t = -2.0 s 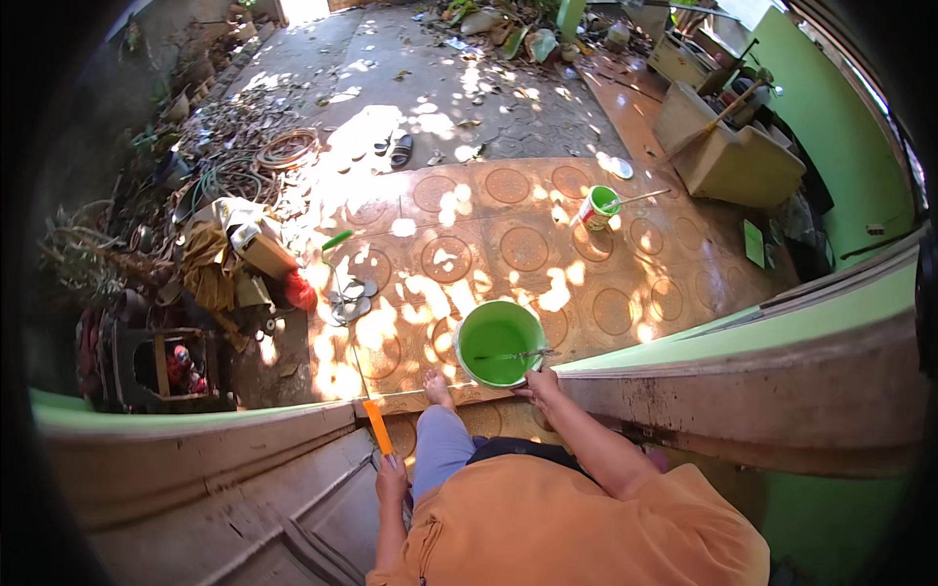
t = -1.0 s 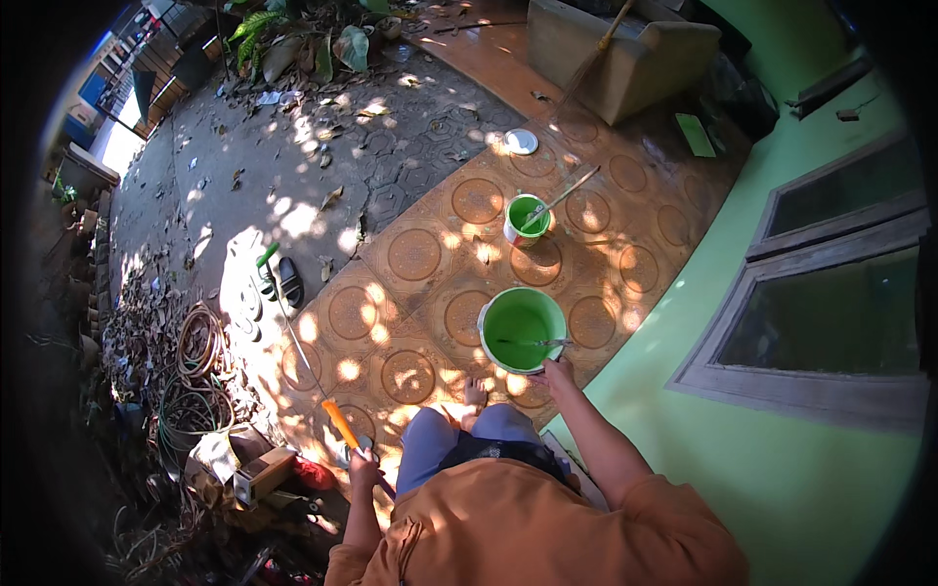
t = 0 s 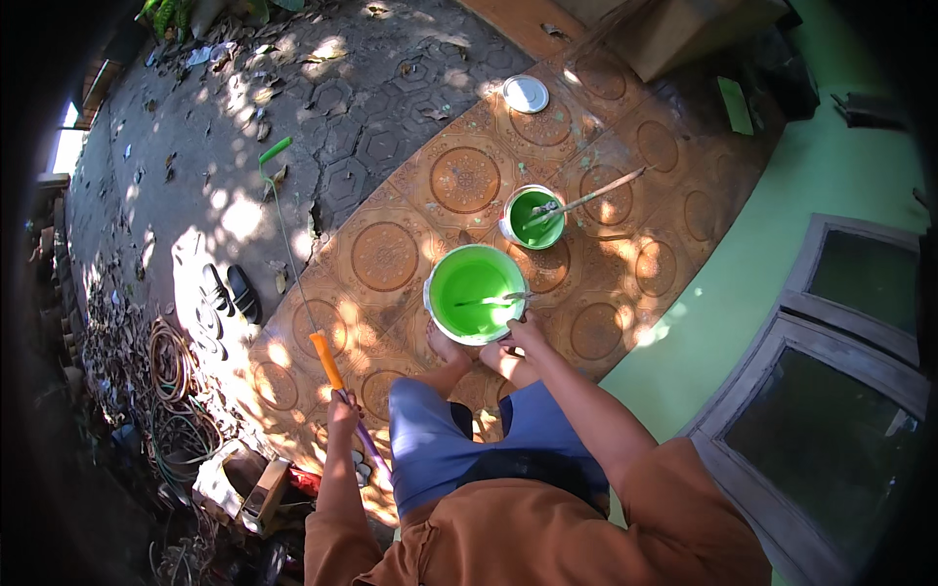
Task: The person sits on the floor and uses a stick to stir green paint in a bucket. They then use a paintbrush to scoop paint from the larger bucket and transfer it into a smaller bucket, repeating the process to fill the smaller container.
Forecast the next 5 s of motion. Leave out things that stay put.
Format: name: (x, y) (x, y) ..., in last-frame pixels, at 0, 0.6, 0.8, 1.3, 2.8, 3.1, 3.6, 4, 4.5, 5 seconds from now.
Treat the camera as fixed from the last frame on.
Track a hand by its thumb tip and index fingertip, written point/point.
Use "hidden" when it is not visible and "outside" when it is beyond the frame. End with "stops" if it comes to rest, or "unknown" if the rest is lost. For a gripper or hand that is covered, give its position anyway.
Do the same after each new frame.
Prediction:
white bucket of green paint: (476, 294) (451, 240) (451, 230) (457, 226) (455, 229) (455, 229) (455, 229) (455, 229) (450, 229) (446, 213)
long-handled paint roller: (327, 362) (336, 325) (342, 303) (358, 280) (410, 193) (411, 185) (413, 186) (409, 193) (420, 194) (420, 194)
left hand: (351, 391)/(347, 393) (352, 351)/(347, 353) (349, 329)/(359, 331) (371, 304)/(370, 307) (393, 216)/(388, 212) (394, 209)/(387, 201) (397, 210)/(391, 203) (391, 212)/(384, 208) (415, 225)/(409, 224) (413, 209)/(410, 209)
right hand: (508, 320)/(511, 312) (477, 261)/(479, 255) (475, 250)/(477, 243) (482, 243)/(483, 237) (504, 278)/(514, 270) (502, 282)/(511, 276) (512, 284)/(521, 277) (535, 263)/(540, 259) (569, 196)/(582, 203) (566, 213)/(571, 216)

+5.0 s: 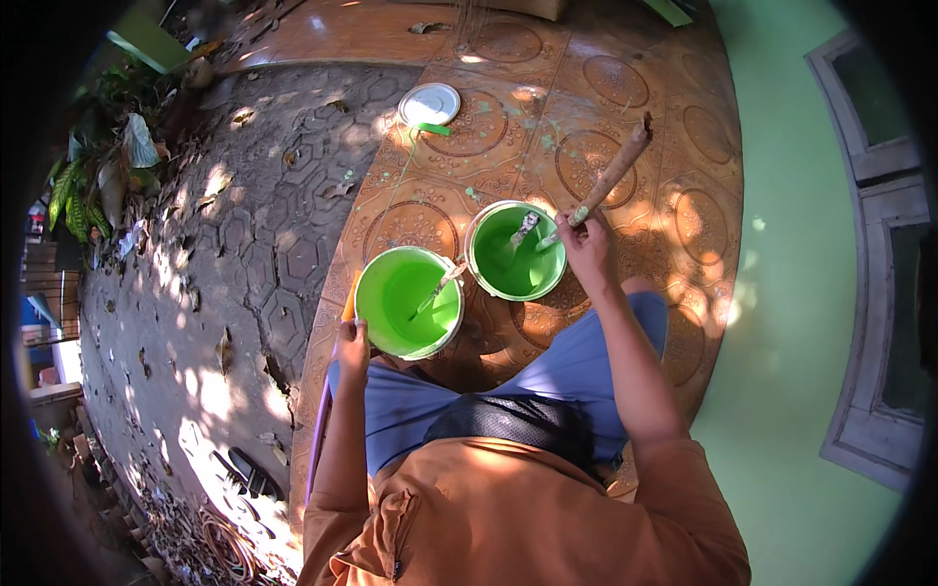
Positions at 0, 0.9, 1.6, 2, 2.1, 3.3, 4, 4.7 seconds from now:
red-labelled paint bucket: (516, 251) (516, 251) (527, 271) (520, 275) (520, 274) (533, 267) (524, 264) (524, 264)
long wooden stirring stick: (598, 190) (607, 274) (627, 306) (617, 317) (606, 311) (630, 290) (607, 288) (623, 274)
left hand: (364, 317)/(364, 318) (482, 319)/(486, 324) (509, 304)/(513, 301) (503, 310)/(509, 306) (504, 310)/(510, 306) (524, 299)/(527, 299) (504, 336)/(506, 345) (467, 343)/(473, 356)
right hand: (560, 219)/(570, 220) (571, 271)/(577, 268) (587, 283)/(592, 279) (571, 304)/(574, 300) (564, 299)/(567, 293) (593, 291)/(598, 290) (572, 285)/(577, 281) (579, 269)/(590, 273)

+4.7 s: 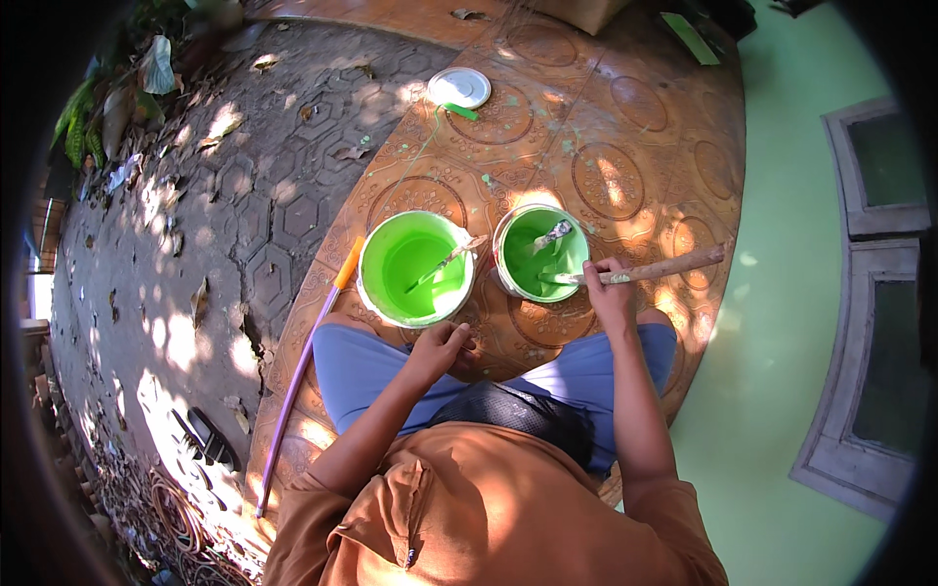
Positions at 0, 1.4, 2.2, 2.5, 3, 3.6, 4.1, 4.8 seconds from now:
long wooden stirring stick: (638, 272) (687, 296) (513, 265) (339, 320) (318, 388) (282, 339) (291, 301) (297, 279)
left hand: (468, 324)/(470, 339) (501, 331)/(508, 344) (565, 289)/(575, 297) (362, 398)/(384, 392) (292, 451)/(314, 442) (291, 336)/(287, 355) (286, 287)/(316, 274) (354, 260)/(344, 246)
right hand: (587, 265)/(596, 271) (692, 278)/(681, 281) (515, 229)/(527, 187) (513, 252)/(527, 206) (520, 253)/(525, 224) (491, 274)/(497, 247) (524, 252)/(531, 233) (562, 247)/(559, 238)

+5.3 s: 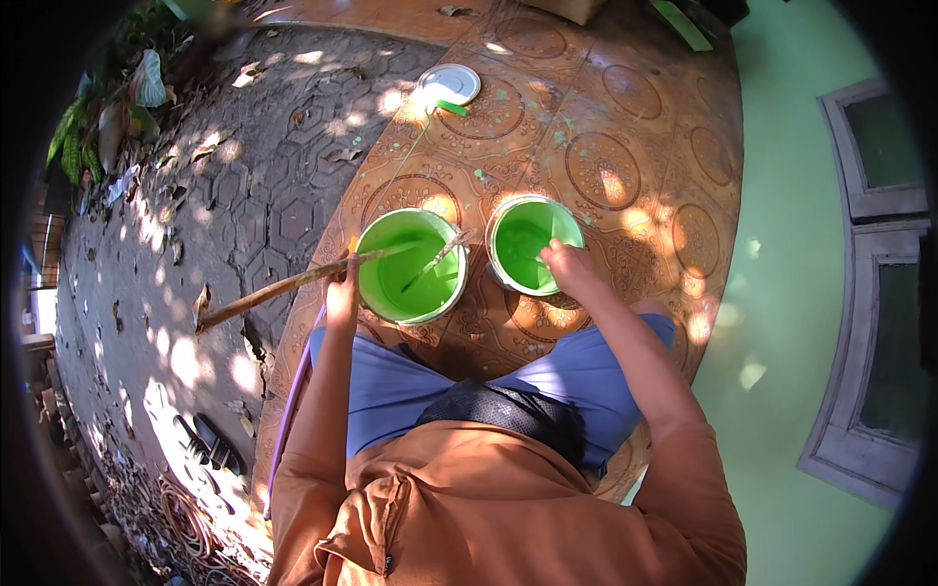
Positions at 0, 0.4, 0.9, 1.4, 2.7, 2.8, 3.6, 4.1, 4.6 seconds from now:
red-labelled paint bucket: (535, 245) (535, 245) (535, 245) (536, 245) (581, 250) (581, 253) (583, 264) (584, 253) (591, 239)
paint-covered putty knife: (544, 258) (545, 262) (550, 249) (556, 253) (548, 272) (550, 276) (554, 288) (551, 288) (581, 244)
left hand: (355, 254)/(352, 250) (359, 255)/(356, 251) (358, 274)/(351, 272) (524, 279)/(523, 288) (534, 273)/(526, 259) (534, 276)/(528, 263) (531, 279)/(527, 265) (532, 273)/(528, 263) (532, 263)/(526, 254)
right hand: (549, 249)/(555, 256) (555, 253)/(557, 261) (555, 254)/(554, 253) (566, 259)/(571, 254) (557, 272)/(553, 248) (562, 282)/(554, 258) (587, 294)/(570, 275) (585, 304)/(559, 285) (599, 276)/(594, 238)

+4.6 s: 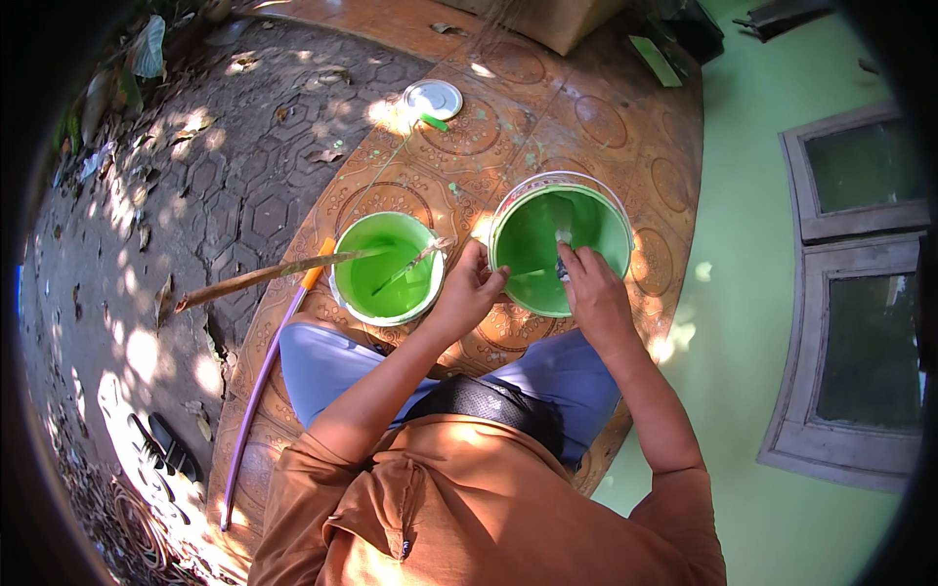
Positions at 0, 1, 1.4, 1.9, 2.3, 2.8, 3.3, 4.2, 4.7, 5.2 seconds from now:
red-labelled paint bucket: (560, 246) (558, 231) (556, 227) (556, 228) (554, 218) (554, 207) (559, 208) (527, 177) (510, 160) (482, 144)
paint-covered putty knife: (563, 243) (571, 218) (569, 245) (566, 248) (554, 245) (520, 227) (532, 217) (565, 199) (543, 188) (489, 188)
left hand: (504, 267)/(498, 259) (506, 259)/(495, 255) (504, 257)/(494, 250) (502, 259)/(496, 254) (499, 248)/(489, 243) (491, 238)/(480, 232) (494, 237)/(484, 231) (475, 223)/(458, 211) (471, 227)/(452, 216) (449, 224)/(425, 213)
right hand: (567, 279)/(563, 246) (582, 255)/(575, 221) (573, 273)/(578, 255) (577, 268)/(582, 249) (566, 269)/(568, 247) (544, 267)/(525, 241) (569, 258)/(539, 235) (578, 215)/(592, 206) (536, 210)/(548, 205) (482, 212)/(490, 218)

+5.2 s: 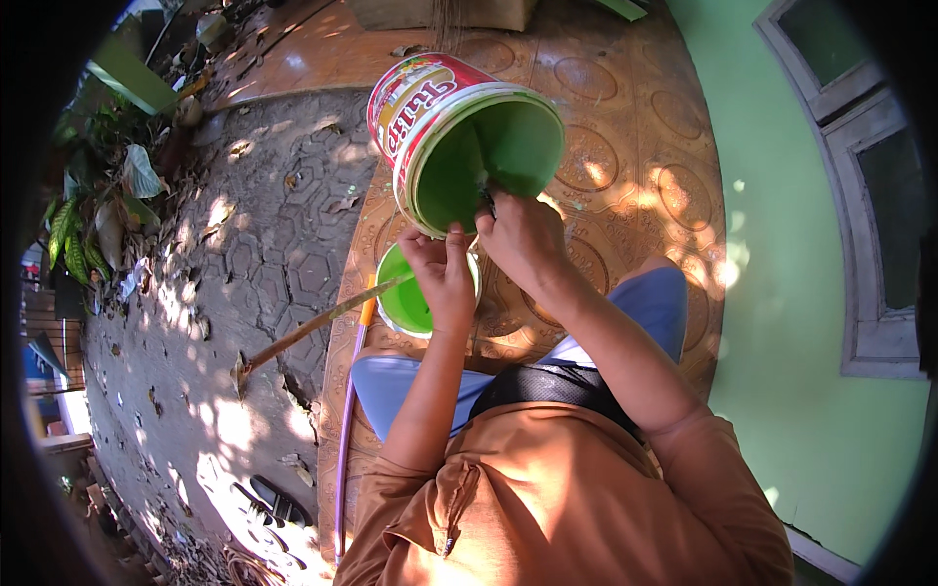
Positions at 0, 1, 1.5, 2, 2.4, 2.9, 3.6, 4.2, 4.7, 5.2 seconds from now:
red-labelled paint bucket: (466, 145) (451, 145) (440, 148) (368, 158) (327, 162) (333, 177) (347, 181) (380, 183) (398, 186) (407, 183)
paint-covered putty knife: (484, 182) (445, 194) (437, 193) (462, 227) (466, 287) (444, 296) (453, 282) (516, 251) (424, 163) (433, 191)
left hand: (457, 226)/(433, 224) (433, 232)/(408, 229) (421, 230)/(398, 228) (366, 222)/(348, 223) (328, 224)/(315, 230) (332, 241)/(319, 245) (344, 244)/(335, 249) (378, 238)/(368, 244) (399, 242)/(385, 247) (413, 239)/(396, 246)
right hand: (484, 205)/(496, 208) (452, 209)/(444, 206) (457, 215)/(449, 205) (518, 265)/(506, 244) (499, 295)/(493, 288) (446, 295)/(453, 291) (467, 280)/(472, 274) (573, 251)/(564, 246) (452, 176)/(446, 154) (451, 199)/(453, 189)

